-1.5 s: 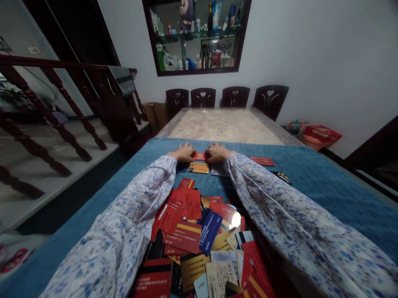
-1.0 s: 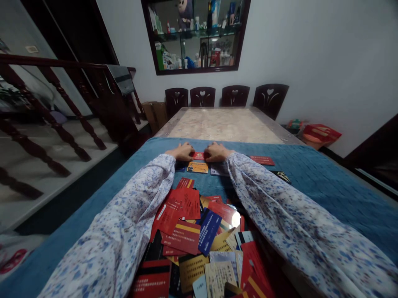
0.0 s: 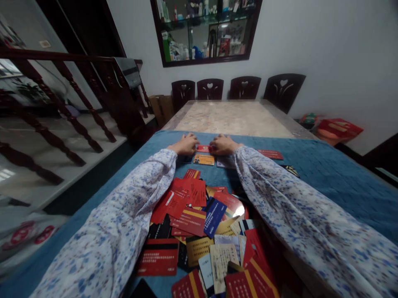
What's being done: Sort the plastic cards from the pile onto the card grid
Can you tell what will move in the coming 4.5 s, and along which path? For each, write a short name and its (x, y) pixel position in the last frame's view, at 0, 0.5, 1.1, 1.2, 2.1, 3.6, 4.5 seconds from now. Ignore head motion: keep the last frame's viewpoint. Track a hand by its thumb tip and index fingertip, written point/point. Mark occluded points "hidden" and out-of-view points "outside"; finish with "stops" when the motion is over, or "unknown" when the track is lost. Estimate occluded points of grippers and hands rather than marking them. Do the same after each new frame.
red plastic card: hidden hidden (170, 197) (170, 197) (166, 197) (164, 190) (168, 180)
left hand: (196, 150)/(198, 149) (183, 158)/(186, 159) (166, 181)/(169, 182) (163, 184)/(167, 186) (160, 202)/(163, 197) (150, 194)/(157, 197) (158, 181)/(166, 175)
right hand: (211, 152)/(210, 148) (204, 154)/(205, 156) (186, 176)/(185, 176) (181, 182)/(179, 182) (173, 202)/(172, 195) (175, 184)/(173, 186) (180, 182)/(174, 173)

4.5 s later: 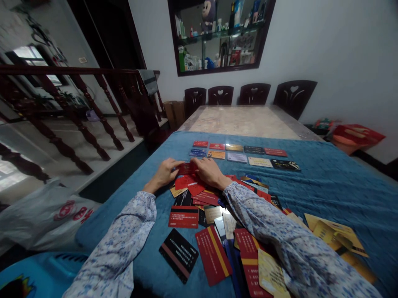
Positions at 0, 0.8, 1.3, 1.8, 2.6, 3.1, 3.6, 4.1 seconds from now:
red plastic card: (186, 169) (188, 165) (187, 164) (189, 164) (199, 156) (210, 149) (215, 144) (218, 143)
left hand: (179, 169)/(185, 164) (180, 171)/(184, 161) (180, 171)/(184, 160) (181, 170)/(186, 160) (191, 162)/(195, 155) (201, 155)/(205, 149) (207, 149)/(208, 147) (210, 147)/(211, 147)
right hand: (196, 170)/(191, 163) (198, 169)/(194, 158) (199, 169)/(195, 159) (198, 169)/(197, 161) (207, 164)/(207, 155) (216, 156)/(217, 151) (221, 150)/(222, 146) (225, 149)/(224, 146)

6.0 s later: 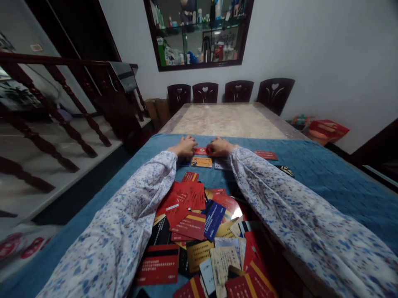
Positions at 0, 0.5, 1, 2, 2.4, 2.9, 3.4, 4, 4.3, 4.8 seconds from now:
red plastic card: (175, 212) (175, 212) (175, 212) (171, 210) (171, 209) (165, 203) (164, 193) (167, 186) (168, 185) (170, 183)
left hand: (192, 152)/(196, 150) (184, 157)/(190, 154) (171, 177)/(176, 172) (156, 215)/(160, 203) (158, 215)/(160, 206) (155, 206)/(155, 205) (151, 193)/(158, 194) (155, 185)/(163, 179) (160, 183)/(166, 178) (161, 185)/(168, 174)
right hand: (209, 156)/(207, 151) (204, 151)/(204, 152) (194, 164)/(194, 166) (173, 210)/(172, 200) (173, 209)/(173, 202) (171, 198)/(173, 198) (176, 185)/(175, 188) (183, 182)/(176, 176) stops

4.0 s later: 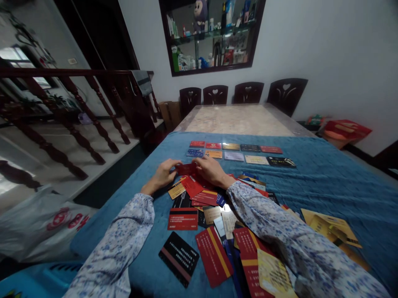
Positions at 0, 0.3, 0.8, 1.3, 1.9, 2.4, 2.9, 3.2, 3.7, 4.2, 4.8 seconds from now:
red plastic card: (187, 169) (187, 168) (188, 167) (188, 165) (188, 164) (192, 161) (201, 154) (208, 148) (213, 144) stops
left hand: (176, 170)/(182, 165) (179, 168)/(184, 164) (180, 170)/(185, 162) (181, 172)/(186, 159) (181, 170)/(186, 160) (184, 167)/(189, 158) (193, 161)/(199, 154) (200, 156)/(205, 151) (207, 150)/(207, 147) (206, 148)/(208, 146) (204, 149)/(207, 148)
right hand: (198, 167)/(193, 163) (198, 170)/(191, 163) (197, 168)/(193, 162) (197, 167)/(193, 159) (197, 166)/(194, 160) (200, 166)/(199, 159) (208, 161)/(207, 154) (215, 155)/(215, 150) (218, 151)/(219, 146) stops

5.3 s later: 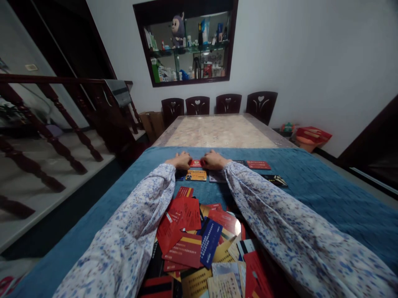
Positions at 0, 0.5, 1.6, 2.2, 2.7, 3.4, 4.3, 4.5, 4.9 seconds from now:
red plastic card: (196, 164) (195, 164) (194, 173) stops
red plastic card: (170, 224) (170, 224) (170, 224) (170, 224) (168, 221) (169, 214) (170, 212) (170, 211) (167, 208)
right hand: (203, 167)/(202, 164) (203, 167)/(201, 164) (195, 174)/(196, 176) (173, 213)/(166, 213) (176, 220)/(174, 219) (175, 216)/(181, 205) (183, 212)/(178, 210) (183, 210)/(178, 210) (180, 202)/(175, 203)

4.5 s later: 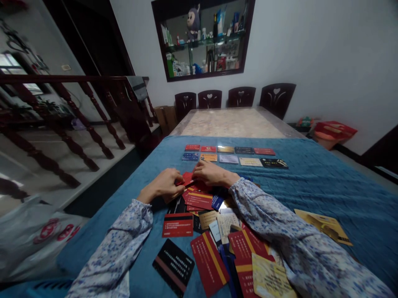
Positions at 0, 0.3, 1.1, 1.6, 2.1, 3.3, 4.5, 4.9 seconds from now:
red plastic card: (188, 180) (186, 177) (186, 172) (187, 171) (188, 170) (188, 169) (205, 153) (208, 148)
left hand: (183, 187)/(182, 189) (178, 179)/(180, 184) (178, 174)/(185, 171) (179, 173)/(183, 170) (180, 172)/(184, 167) (182, 175)/(186, 164) (197, 160)/(200, 155) (202, 153)/(202, 150)
right hand: (198, 180)/(194, 181) (195, 173)/(191, 175) (197, 169)/(191, 167) (199, 173)/(191, 165) (200, 172)/(193, 164) (198, 174)/(195, 164) (213, 159)/(213, 154) (216, 152)/(216, 148)

